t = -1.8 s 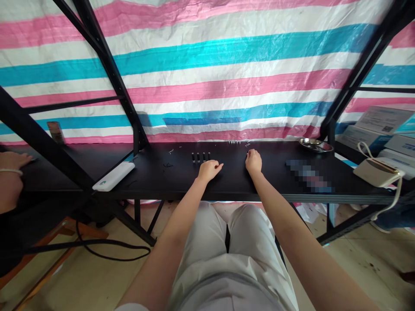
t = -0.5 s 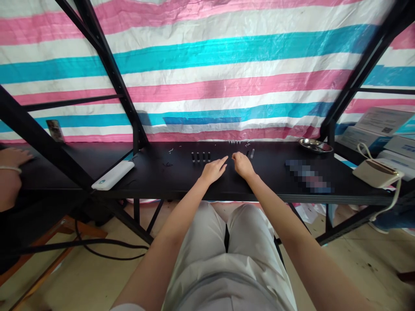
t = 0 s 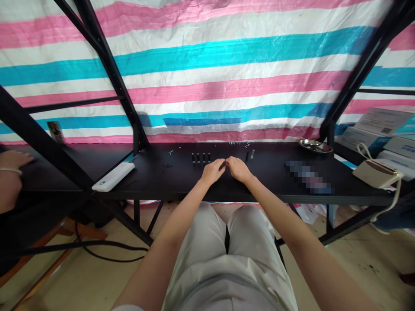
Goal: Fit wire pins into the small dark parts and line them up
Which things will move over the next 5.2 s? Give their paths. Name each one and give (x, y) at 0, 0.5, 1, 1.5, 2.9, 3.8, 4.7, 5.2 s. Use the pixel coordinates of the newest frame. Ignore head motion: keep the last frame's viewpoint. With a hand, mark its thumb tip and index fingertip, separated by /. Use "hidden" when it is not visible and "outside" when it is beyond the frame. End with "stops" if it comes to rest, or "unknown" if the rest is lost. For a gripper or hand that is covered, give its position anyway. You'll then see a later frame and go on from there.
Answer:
small dark tube part: (226, 162) (224, 161) (218, 160) (220, 160) (227, 163) (229, 165) (215, 158) (215, 157)
left hand: (225, 167)/(226, 162) (223, 166)/(223, 162) (218, 161)/(219, 159) (219, 161)/(220, 159) (225, 167)/(226, 164) (226, 168)/(228, 165) (205, 156)/(204, 157) (206, 157)/(205, 158)
right hand: (228, 164)/(225, 165) (226, 165)/(225, 163) (235, 160)/(232, 155) (230, 163)/(225, 160) (232, 167)/(225, 155) (232, 168)/(226, 153) (214, 162)/(214, 161) (213, 164)/(215, 163)

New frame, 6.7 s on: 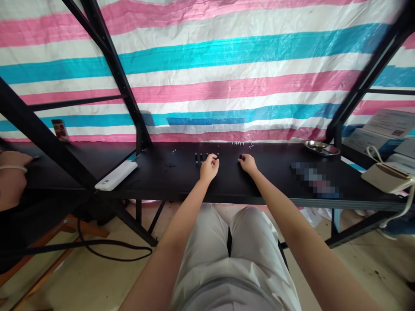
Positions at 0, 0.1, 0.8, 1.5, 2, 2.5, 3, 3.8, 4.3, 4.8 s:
small dark tube part: (241, 158) (239, 161) (229, 162) (229, 163) (230, 163) (232, 159) (224, 158) stops
left hand: (217, 161)/(218, 158) (223, 164)/(225, 158) (226, 164)/(227, 161) (224, 161)/(225, 158) (228, 165)/(228, 163) (215, 157)/(217, 159) (210, 156)/(214, 159) (233, 176)/(236, 170) (233, 176)/(236, 170) unknown
right hand: (239, 160)/(240, 161) (237, 162)/(238, 163) (229, 165)/(228, 165) (229, 165)/(228, 164) (230, 166)/(226, 159) (230, 161)/(232, 161) (222, 161)/(223, 161) (247, 170)/(249, 165) unknown

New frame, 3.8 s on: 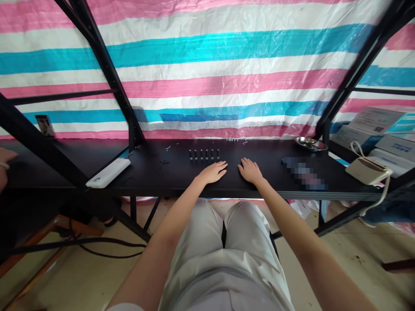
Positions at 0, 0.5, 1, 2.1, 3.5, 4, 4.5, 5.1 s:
small dark tube part: (218, 154) (218, 154) (218, 154) (218, 154) (212, 158) (211, 157) (212, 161) (215, 163)

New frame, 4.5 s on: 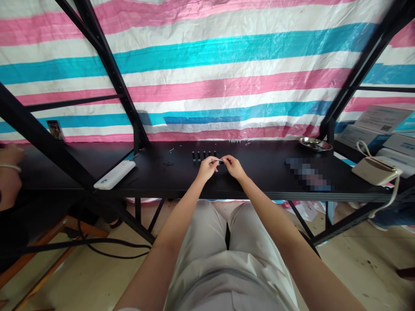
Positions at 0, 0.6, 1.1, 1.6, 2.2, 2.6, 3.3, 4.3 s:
small dark tube part: (215, 162) (218, 164) (235, 153) (249, 150) stops
silvery wire pin insert: (219, 160) (218, 161) hidden hidden hidden hidden (254, 150) (254, 150)
left hand: (218, 162)/(218, 161) (218, 162)/(217, 162) (219, 163)/(219, 162) (220, 166)/(221, 168) (220, 167)/(221, 169) (220, 167)/(221, 169) (220, 167)/(222, 167) (219, 156)/(221, 153)
right hand: (223, 159)/(221, 161) (219, 165)/(217, 164) (234, 156)/(235, 156) (249, 153)/(249, 153) (250, 154)/(251, 153) (252, 155)/(251, 155) (249, 155)/(251, 153) (241, 158)/(239, 156)

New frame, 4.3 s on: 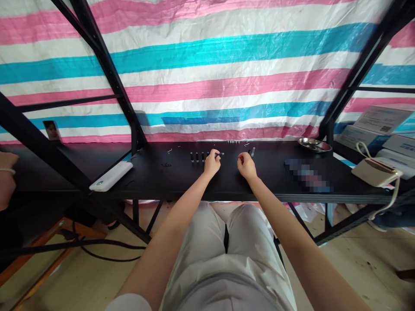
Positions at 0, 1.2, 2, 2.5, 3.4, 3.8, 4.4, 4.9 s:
small dark tube part: (217, 155) (223, 165) (223, 164) (224, 165) (222, 162) (219, 161) (226, 167) (248, 154)
silvery wire pin insert: (222, 154) (230, 165) (232, 163) (233, 162) (230, 161) (230, 163) hidden hidden
left hand: (218, 158)/(220, 154) (228, 167)/(226, 164) (228, 165)/(226, 164) (227, 162)/(226, 166) (222, 160)/(222, 164) (220, 160)/(221, 161) (225, 162)/(224, 162) (224, 163)/(223, 163)
right hand: (240, 160)/(238, 158) (234, 159)/(236, 168) (236, 158)/(237, 167) (236, 158)/(238, 167) (232, 161)/(230, 161) (234, 164)/(233, 164) (230, 167)/(227, 165) (249, 156)/(249, 157)

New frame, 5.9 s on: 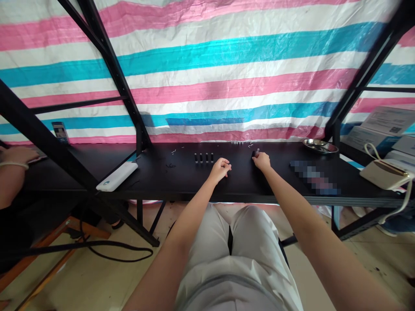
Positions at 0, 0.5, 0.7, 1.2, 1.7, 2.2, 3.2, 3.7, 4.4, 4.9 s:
small dark tube part: (212, 157) (212, 157) (212, 157) (212, 157) (213, 156) (219, 161) (228, 165) (227, 165) (228, 164) (232, 168)
left hand: (230, 166)/(228, 164) (229, 165)/(228, 164) (222, 163)/(221, 158) (222, 163)/(208, 151) (223, 163)/(208, 151) (224, 160)/(222, 158) (228, 162)/(229, 165) (226, 159)/(226, 164) (229, 164)/(229, 164) (231, 169)/(232, 167)
right hand: (253, 158)/(254, 159) (255, 160)/(257, 160) (255, 160)/(257, 160) (259, 161)/(263, 157) (259, 160)/(260, 156) (256, 158)/(257, 154) (236, 164)/(238, 169) (235, 164)/(236, 167) (236, 165)/(234, 164) (234, 170)/(233, 170)

